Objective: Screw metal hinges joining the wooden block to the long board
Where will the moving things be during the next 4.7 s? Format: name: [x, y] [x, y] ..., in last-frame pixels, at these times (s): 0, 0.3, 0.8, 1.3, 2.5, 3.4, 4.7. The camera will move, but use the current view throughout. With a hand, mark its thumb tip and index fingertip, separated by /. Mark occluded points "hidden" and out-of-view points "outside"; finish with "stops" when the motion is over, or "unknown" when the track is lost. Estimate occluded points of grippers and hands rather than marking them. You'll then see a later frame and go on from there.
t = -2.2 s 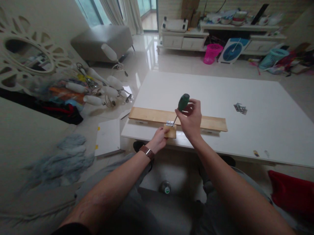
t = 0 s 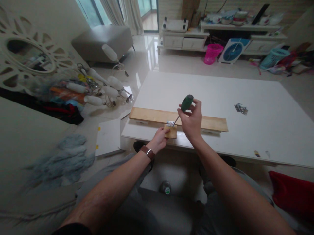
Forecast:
green-handled screwdriver: [184, 107] [183, 107] [183, 107] [184, 107] [173, 122] [172, 122] [187, 128]
right hand: [178, 109]/[187, 101] [179, 111]/[188, 101] [179, 111]/[187, 101] [179, 109]/[188, 100] [173, 125]/[174, 125] [173, 125]/[173, 124] [187, 129]/[185, 130]

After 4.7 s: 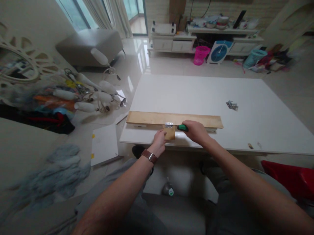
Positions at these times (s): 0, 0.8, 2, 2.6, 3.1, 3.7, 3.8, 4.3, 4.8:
green-handled screwdriver: [185, 128] [199, 139] [202, 119] [189, 109] [175, 108] [172, 110] stops
right hand: [185, 129]/[183, 130] [201, 142]/[193, 138] [196, 121]/[197, 121] [183, 104]/[188, 102] [170, 110]/[174, 104] [167, 113]/[170, 108] [167, 113]/[169, 109] [169, 115]/[169, 106] [169, 113]/[173, 105]

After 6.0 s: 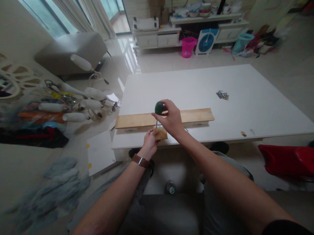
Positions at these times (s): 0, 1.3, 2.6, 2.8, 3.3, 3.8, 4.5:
right hand: [153, 113]/[157, 105] [156, 113]/[157, 98] [154, 114]/[159, 98] stops

